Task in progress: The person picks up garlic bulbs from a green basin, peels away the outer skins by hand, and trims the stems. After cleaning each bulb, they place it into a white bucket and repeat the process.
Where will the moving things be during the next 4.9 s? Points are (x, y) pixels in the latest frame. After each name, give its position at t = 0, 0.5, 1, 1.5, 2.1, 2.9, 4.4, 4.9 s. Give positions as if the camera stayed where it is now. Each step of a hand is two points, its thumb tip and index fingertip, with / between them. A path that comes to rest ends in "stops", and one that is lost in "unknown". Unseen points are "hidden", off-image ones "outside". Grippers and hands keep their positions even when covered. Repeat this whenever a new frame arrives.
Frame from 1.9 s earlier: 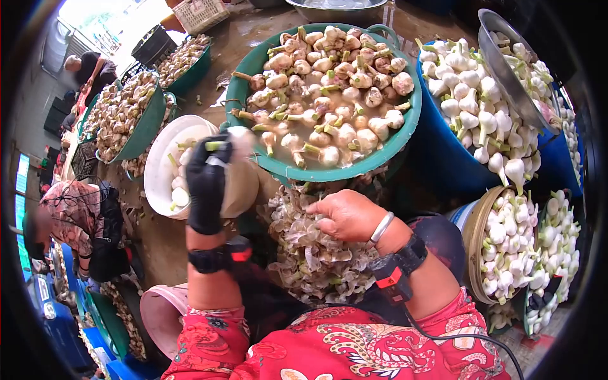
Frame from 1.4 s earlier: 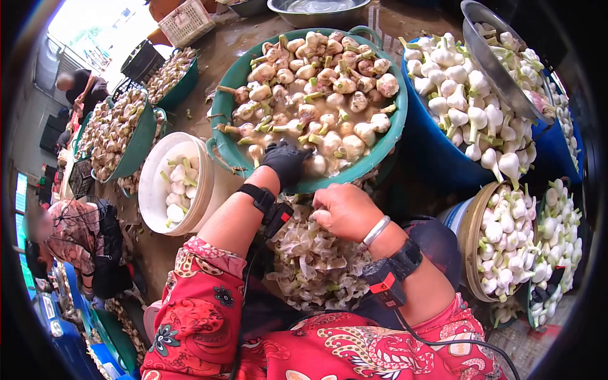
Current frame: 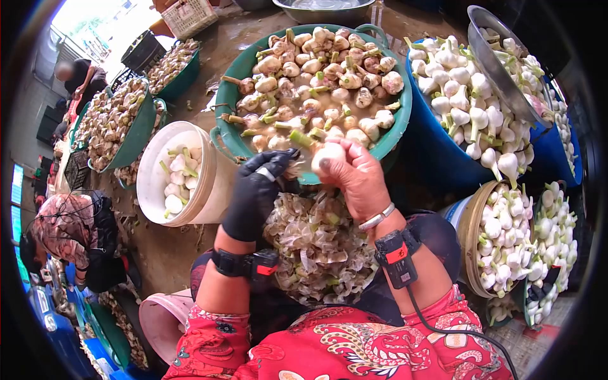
garlic bulb with stem: (327, 159) (314, 169) (318, 170) (316, 172) (315, 188) (226, 156) hidden hidden
left hand: (283, 161)/(294, 157) (289, 158)/(299, 158) (286, 165)/(296, 162) (294, 172)/(300, 165) (296, 186)/(303, 167) (214, 152)/(213, 141) (294, 183)/(294, 158) (280, 148)/(286, 139)
right hand: (330, 152)/(326, 141) (313, 180)/(311, 151) (322, 169)/(315, 156) (317, 173)/(311, 154) (321, 170)/(306, 174) (312, 198)/(304, 187) (309, 194)/(311, 165) (330, 160)/(331, 149)

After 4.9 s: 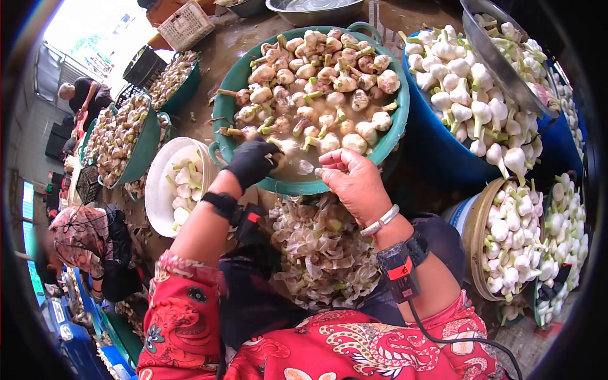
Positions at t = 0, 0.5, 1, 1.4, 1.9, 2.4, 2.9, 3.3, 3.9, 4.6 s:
garlic bulb with stem: (275, 159) (294, 190) (294, 190) (293, 194) (298, 194) (298, 190) (300, 220) (288, 209) (283, 189) (298, 190)
left hand: (275, 160)/(281, 150) (274, 190)/(282, 179) (270, 191)/(278, 177) (273, 191)/(283, 175) (276, 197)/(279, 194) (275, 192)/(282, 177) (274, 191)/(279, 176) (263, 194)/(274, 185) (262, 197)/(262, 174) (263, 187)/(278, 180)
right hand: (318, 173)/(321, 161) (289, 208)/(292, 171) (288, 204)/(293, 172) (299, 190)/(294, 171) (296, 198)/(298, 174) (292, 207)/(296, 169) (308, 200)/(285, 212) (302, 199)/(299, 192) (288, 207)/(300, 202) (314, 176)/(319, 183)

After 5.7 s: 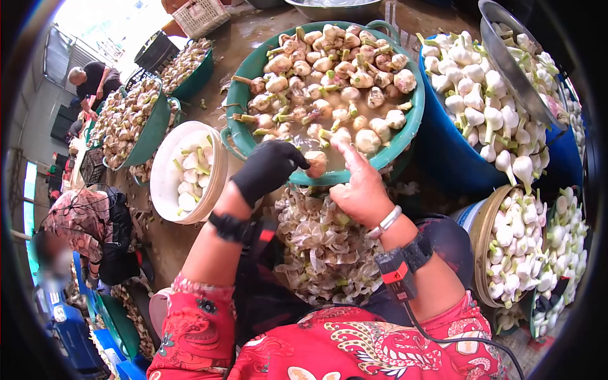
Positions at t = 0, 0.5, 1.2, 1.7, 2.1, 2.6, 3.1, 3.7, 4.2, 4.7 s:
garlic bulb with stem: (314, 163) (310, 177) (314, 183) (319, 188) (308, 189) (298, 179) (307, 184) (296, 179) (305, 199) (291, 182)
left hand: (291, 164)/(302, 162) (285, 169)/(296, 156) (293, 182)/(297, 162) (284, 182)/(283, 161) (288, 186)/(293, 164) (271, 174)/(277, 161) (298, 186)/(297, 169) (281, 176)/(283, 160) (300, 191)/(303, 178) (270, 173)/(273, 161)
right hand: (335, 181)/(331, 147) (303, 191)/(310, 159) (318, 175)/(309, 170) (328, 175)/(313, 169) (310, 183)/(310, 171) (317, 188)/(319, 170) (317, 189)/(316, 179) (319, 187)/(322, 180) (320, 196)/(323, 194) (319, 194)/(331, 199)

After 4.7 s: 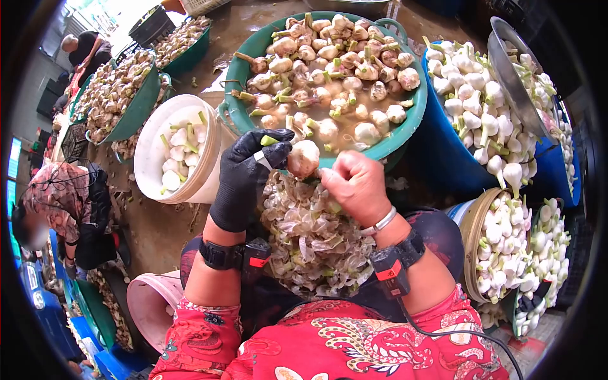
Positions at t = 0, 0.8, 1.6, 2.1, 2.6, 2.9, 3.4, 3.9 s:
garlic bulb with stem: hidden hidden (294, 136) (300, 140) (325, 130) (346, 143) (340, 150) (342, 186)
left hand: (282, 147)/(285, 135) (294, 150)/(293, 146) (289, 129)/(283, 109) (307, 129)/(306, 122) (316, 113)/(316, 118) (328, 144)/(329, 138) (315, 145)/(323, 138) (326, 171)/(333, 154)
right hand: (329, 175)/(340, 181) (320, 187)/(321, 178) (324, 228)/(319, 226) (337, 178)/(340, 166) (352, 169)/(358, 139) (336, 161)/(345, 121) (343, 151)/(337, 135) (347, 161)/(327, 176)

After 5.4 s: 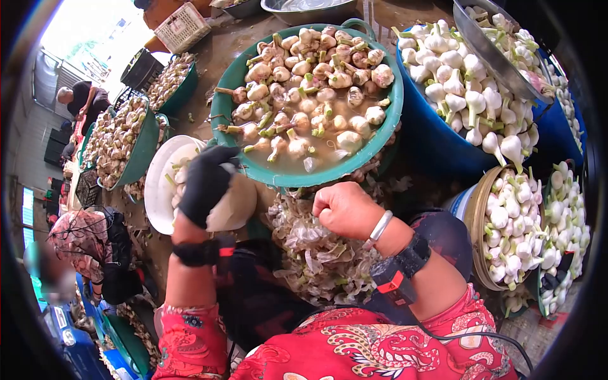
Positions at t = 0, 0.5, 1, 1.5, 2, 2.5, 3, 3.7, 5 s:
garlic bulb with stem: (298, 147) (303, 157) (309, 168) (313, 173) (320, 184) (324, 177) (319, 179) (314, 183) (304, 191)
left hand: (233, 165)/(237, 153) (288, 151)/(291, 146) (274, 170)/(281, 154) (288, 175)/(299, 160) (291, 182)/(295, 165) (285, 183)/(290, 169) (297, 186)/(301, 164) (259, 181)/(264, 168) (301, 201)/(301, 166)
right hand: (328, 213)/(320, 213) (334, 183)/(334, 171) (305, 193)/(301, 145) (309, 184)/(313, 153) (330, 160)/(306, 179) (342, 159)/(321, 156) (310, 193)/(316, 159) (329, 202)/(308, 159) (328, 166)/(334, 172)

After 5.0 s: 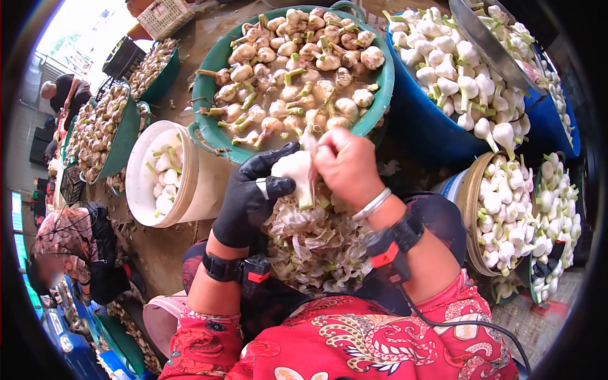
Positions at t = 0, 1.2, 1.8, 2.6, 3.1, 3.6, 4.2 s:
garlic bulb with stem: hidden (288, 126) (296, 148) (294, 199) (301, 180) (269, 151) (293, 168)
left hand: (290, 182)/(289, 146) (270, 131)/(276, 120) (265, 151)/(275, 138) (277, 173)/(287, 151) (268, 169)/(274, 163) (239, 145)/(252, 140) (277, 160)/(279, 148)
right hand: (318, 146)/(325, 152) (309, 166)/(307, 126) (287, 172)/(294, 125) (295, 171)/(276, 195) (300, 147)/(287, 141) (314, 180)/(302, 166) (309, 172)/(313, 169)

